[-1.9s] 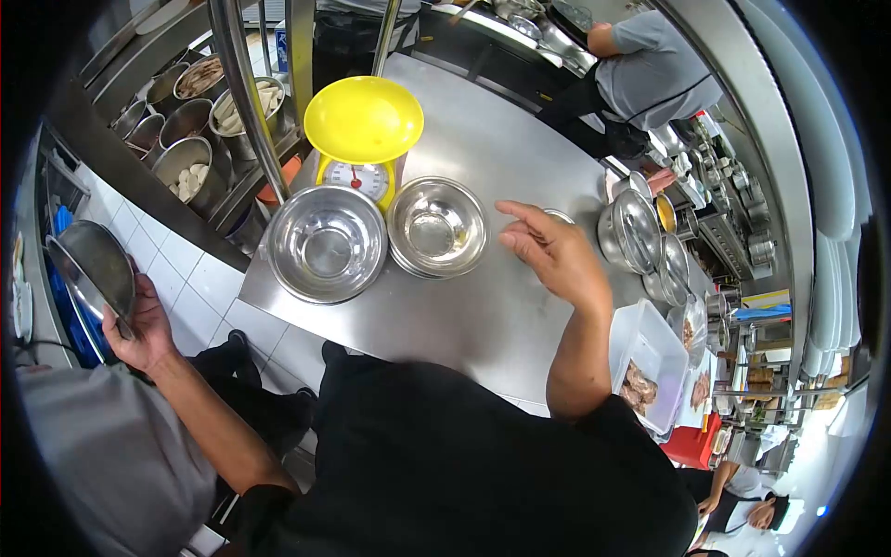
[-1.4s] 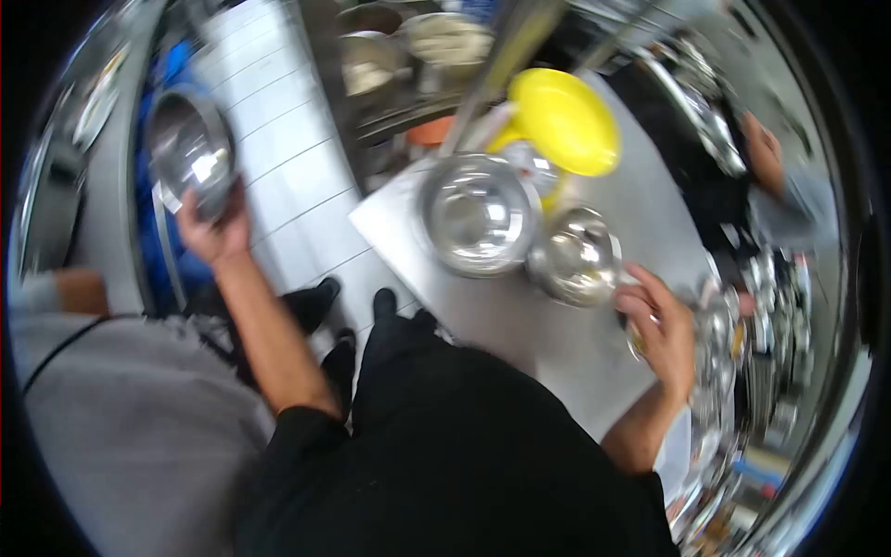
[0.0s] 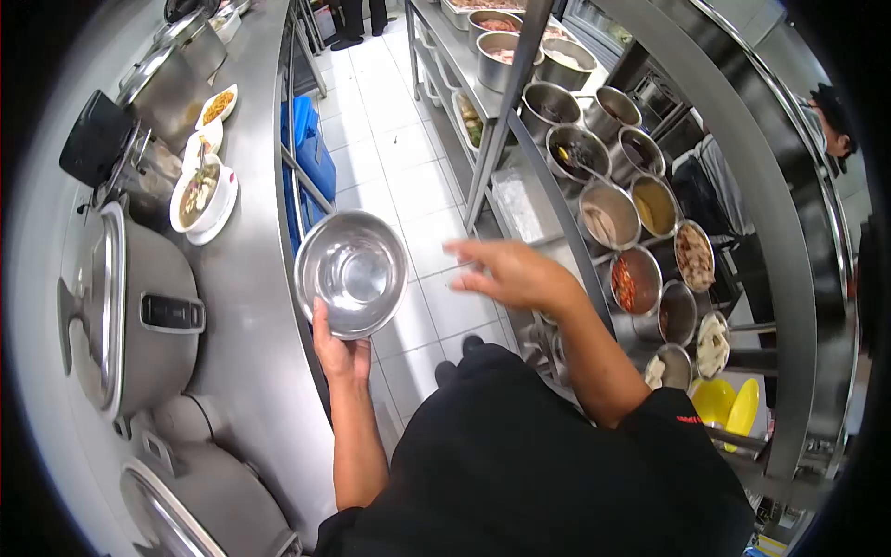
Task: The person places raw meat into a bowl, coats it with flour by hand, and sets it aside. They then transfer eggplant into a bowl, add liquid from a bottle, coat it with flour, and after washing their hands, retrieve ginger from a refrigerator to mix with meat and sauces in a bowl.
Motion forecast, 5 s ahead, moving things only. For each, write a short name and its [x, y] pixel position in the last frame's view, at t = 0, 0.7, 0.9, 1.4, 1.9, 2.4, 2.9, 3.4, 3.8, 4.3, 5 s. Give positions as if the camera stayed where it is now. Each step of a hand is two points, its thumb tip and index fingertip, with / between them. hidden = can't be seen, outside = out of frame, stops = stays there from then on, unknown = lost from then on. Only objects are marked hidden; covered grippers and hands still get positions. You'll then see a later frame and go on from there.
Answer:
steel mixing bowl: [351, 274] [380, 29] [393, 5] outside outside outside outside outside outside outside outside
handful of pale raw meat: hidden [554, 51] [554, 51] [552, 47] [545, 39] [550, 44] [555, 27] [552, 28] [550, 25] [549, 21] [561, 8]
left hand: [318, 301]/[335, 282] [351, 31]/[363, 30] [369, 4]/[381, 6] outside outside outside outside outside outside outside outside
right hand: [460, 286]/[452, 244] outside [533, 22]/[555, 27] [541, 46]/[558, 46] [546, 35]/[552, 39] [547, 36]/[561, 39] [550, 14]/[560, 16] [546, 20]/[561, 19] [551, 14]/[559, 13] [548, 8]/[558, 10] outside

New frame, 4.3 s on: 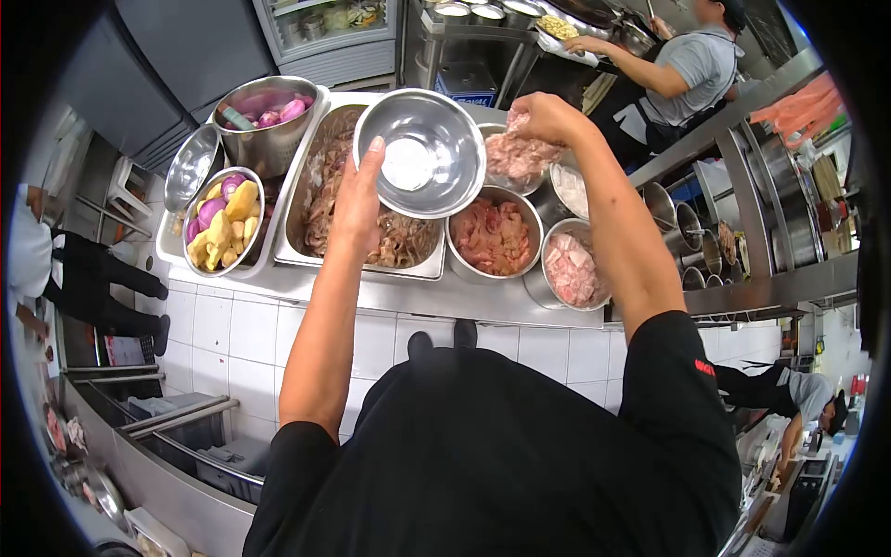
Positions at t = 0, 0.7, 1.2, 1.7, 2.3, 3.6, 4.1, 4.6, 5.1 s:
steel mixing bowl: [419, 153] [423, 154] [473, 143] [422, 129] [376, 152] [623, 229] [724, 385] [751, 387] [783, 364]
handful of pale raw meat: [521, 149] [533, 120] [472, 141] [420, 144] [374, 164] [611, 232] [725, 386] [744, 380] [781, 365]
left hand: [379, 145]/[379, 146] [383, 144]/[379, 142] [422, 126]/[446, 131] [375, 122]/[393, 129] [324, 150]/[342, 150] [609, 185]/[604, 190] [735, 357]/[718, 358] [761, 366]/[750, 365] [787, 355]/[777, 351]
right hand: [517, 134]/[514, 120] [524, 104]/[521, 97] [482, 116]/[469, 97] [515, 93]/[506, 77] [501, 145]/[493, 140] [607, 280]/[618, 226] [725, 397]/[737, 375] [738, 392]/[751, 374] [784, 379]/[791, 373]

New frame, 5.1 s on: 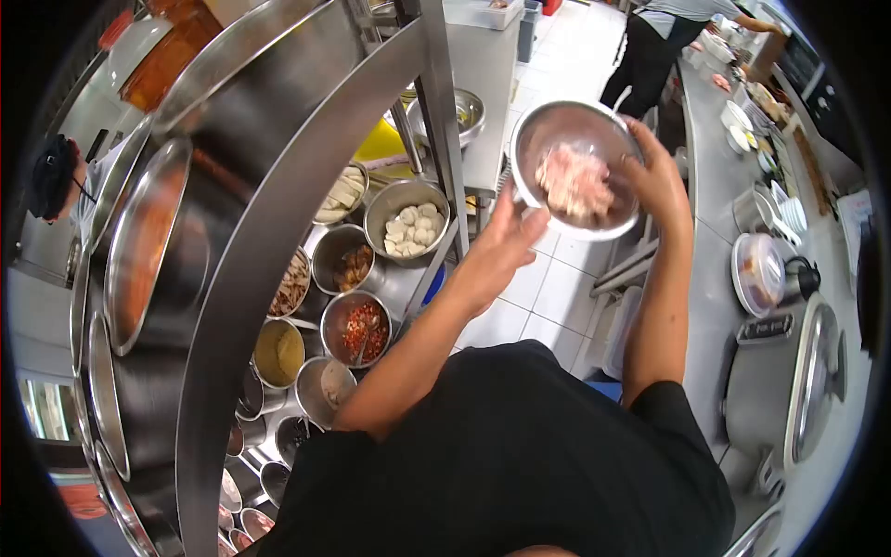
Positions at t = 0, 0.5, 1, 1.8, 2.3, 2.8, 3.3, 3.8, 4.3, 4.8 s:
steel mixing bowl: [578, 170] [373, 63] [355, 79] [552, 198] [488, 424] [467, 463] [467, 463] [460, 473] [461, 475] [430, 461]
handful of pale raw meat: [575, 182] [382, 71] [364, 86] [556, 195] [501, 418] [357, 412] [367, 407] [363, 417] [368, 419] [351, 422]
left hand: [533, 203]/[526, 191] [545, 131]/[519, 111] [548, 100]/[515, 99] [572, 226]/[526, 233] [506, 454]/[488, 448] [485, 485]/[486, 479] [483, 483]/[485, 474] [474, 494]/[477, 483] [474, 494]/[479, 486] [436, 482]/[439, 475]
right hand: [627, 160]/[625, 121] [404, 46]/[388, 34] [373, 54]/[373, 59] [523, 149]/[490, 150] [504, 419]/[492, 429] [354, 418]/[351, 419] [358, 417]/[356, 411] [367, 419]/[351, 419] [365, 426]/[355, 420] [357, 429]/[343, 425]

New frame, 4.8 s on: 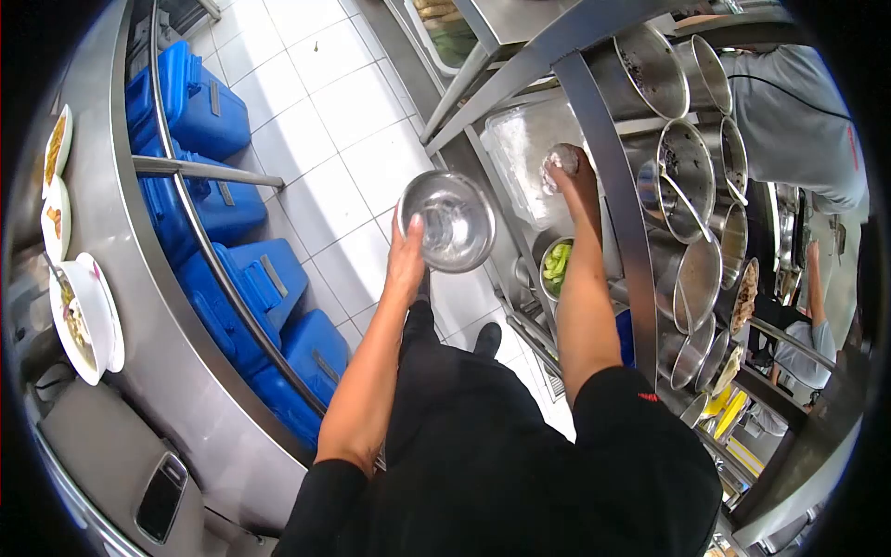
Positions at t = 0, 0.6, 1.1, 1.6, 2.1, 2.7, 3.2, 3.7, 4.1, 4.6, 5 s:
steel mixing bowl: [445, 221] [512, 343] [602, 506] [618, 522] [629, 517] [619, 527] [627, 523] [618, 539] [646, 536] [672, 521] [670, 509]
handful of pale raw meat: [560, 166] [504, 352] [594, 510] [610, 523] [628, 519] [624, 520] [625, 513] [621, 536] [645, 527] [672, 519] [672, 511]
left hand: [416, 215]/[405, 207] [488, 336]/[483, 320] [605, 523]/[602, 497] [636, 521]/[624, 510] [643, 517]/[635, 508] [634, 526]/[627, 515] [638, 524]/[642, 507] [631, 538]/[631, 525] [659, 535]/[657, 525] [683, 520]/[679, 512] [680, 508]/[679, 497]
right hand: [548, 166]/[560, 150] [496, 374]/[499, 338] [580, 524]/[583, 511] [614, 524]/[622, 515] [619, 524]/[632, 516] [623, 522]/[629, 518] [616, 519]/[626, 507] [631, 535]/[628, 533] [641, 529]/[650, 525] [668, 520]/[672, 521] [672, 510]/[675, 507]

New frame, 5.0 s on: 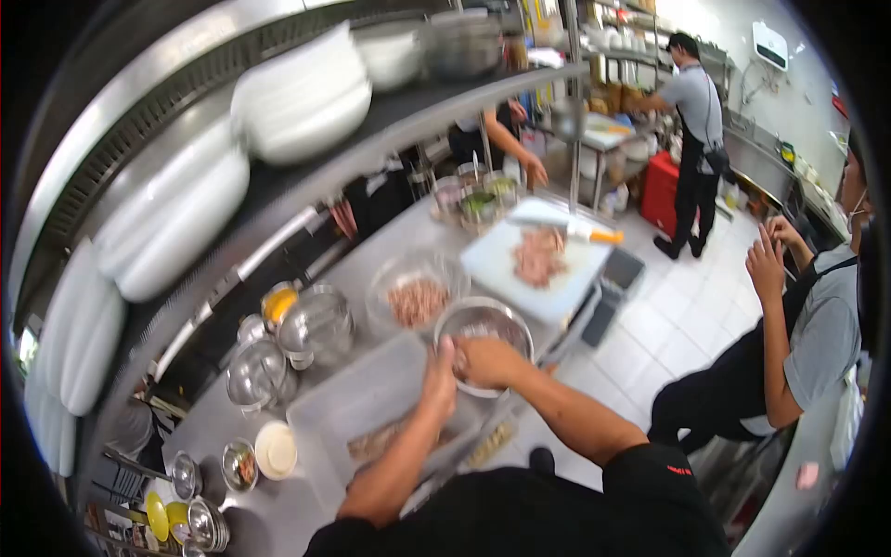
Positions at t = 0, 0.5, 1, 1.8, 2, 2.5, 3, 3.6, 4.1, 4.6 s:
steel mixing bowl: [483, 345] [493, 299] [513, 282] [542, 282] [545, 278] [547, 276] [550, 272] [558, 280] [556, 271] [557, 272]
handful of pale raw meat: [476, 344] [488, 308] [504, 285] [548, 287] [555, 280] [558, 286] [541, 282] [547, 294] [547, 280] [544, 288]
left hand: [443, 341]/[446, 336] [468, 292]/[450, 299] [500, 280]/[495, 289] [540, 275]/[529, 287] [539, 273]/[526, 286] [542, 273]/[523, 283] [552, 266]/[522, 277] [556, 268]/[534, 282] [554, 268]/[539, 280] [550, 269]/[539, 276]
right hand: [456, 363]/[459, 348] [493, 318]/[492, 300] [511, 284]/[503, 279] [562, 281]/[543, 279] [569, 285]/[560, 289] [557, 280]/[547, 276] [556, 287]/[543, 276] [560, 294]/[550, 287] [556, 279]/[544, 271] [549, 285]/[538, 280]

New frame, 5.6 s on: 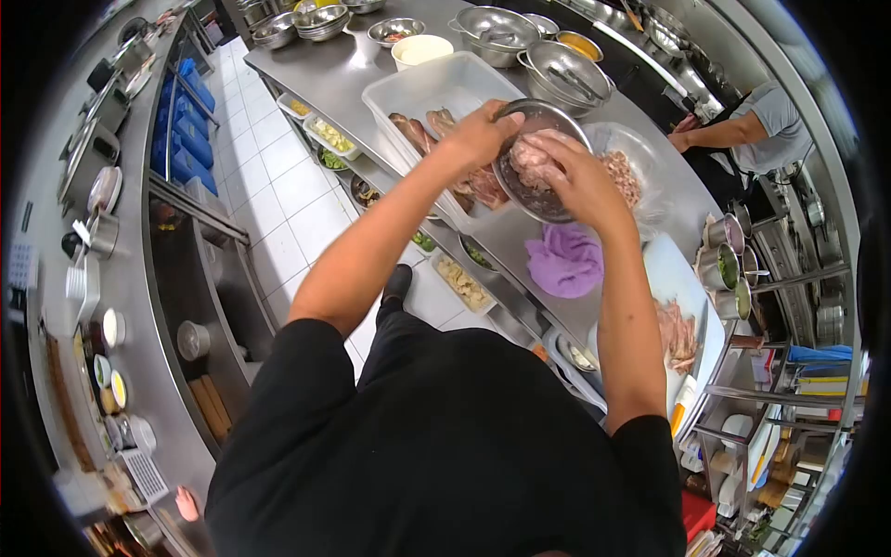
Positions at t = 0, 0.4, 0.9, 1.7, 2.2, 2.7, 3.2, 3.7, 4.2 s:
steel mixing bowl: [542, 160] [550, 134] [581, 81] [630, 113] stops
handful of pale raw meat: [533, 159] [529, 108] [571, 77] [633, 110] stops
small steel bowl of chopped vegetables: [397, 32] [397, 32] [397, 32] [395, 31] [429, 41] [413, 38] [400, 24] stops
empty steel bowl: outside outside outside outside outside outside outside outside [267, 5]
left hand: [521, 119]/[515, 119] [527, 100]/[532, 105] [561, 59]/[567, 62] [384, 29]/[374, 36] [412, 20]/[415, 25] [393, 26]/[402, 23] [377, 7]/[365, 1] outside/[373, 1] [271, 16]/[268, 20]
right hand: [544, 171]/[539, 138] [524, 121]/[531, 96] [562, 120]/[569, 105] [631, 127]/[638, 121] [639, 97]/[650, 96] [628, 132]/[640, 130] [603, 139]/[616, 135] [591, 108]/[610, 110] [579, 98]/[598, 104]

